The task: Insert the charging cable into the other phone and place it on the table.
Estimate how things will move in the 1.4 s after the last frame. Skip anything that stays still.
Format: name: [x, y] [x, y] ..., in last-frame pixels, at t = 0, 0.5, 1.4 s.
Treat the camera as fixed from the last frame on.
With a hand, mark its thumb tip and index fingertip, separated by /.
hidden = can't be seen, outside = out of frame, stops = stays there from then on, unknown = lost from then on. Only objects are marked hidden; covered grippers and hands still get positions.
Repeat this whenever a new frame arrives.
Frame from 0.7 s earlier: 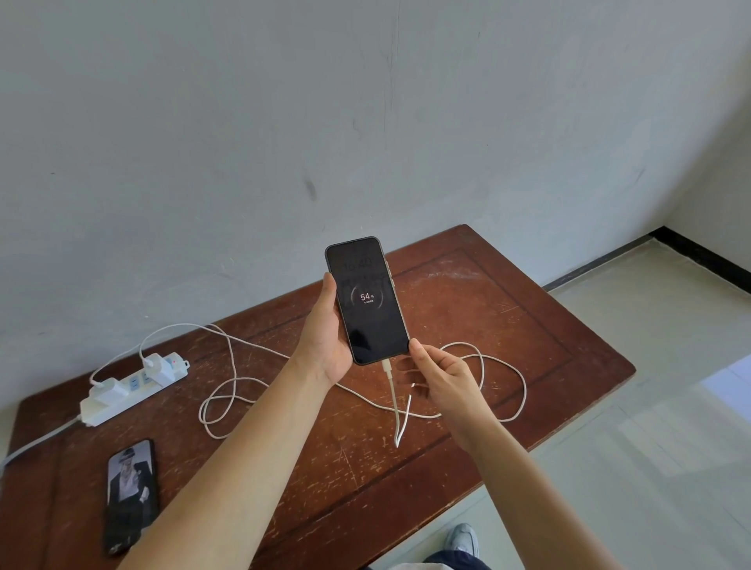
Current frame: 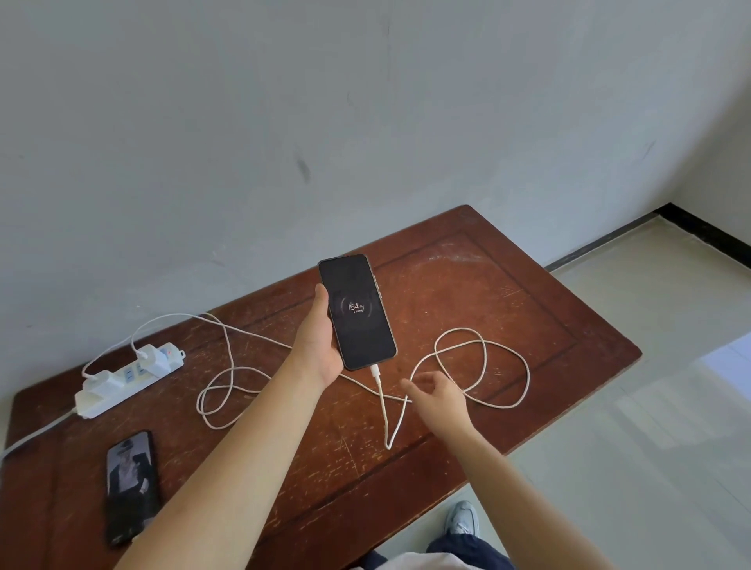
black phone with charging display: [358, 311] [363, 346] [385, 346]
white charging cable: [408, 397] [430, 385] [461, 350]
left hand: [323, 286]/[353, 291] [337, 333]/[352, 333] [368, 332]/[375, 341]
right hand: [402, 377]/[413, 380] [425, 407]/[430, 400] [460, 381]/[463, 377]

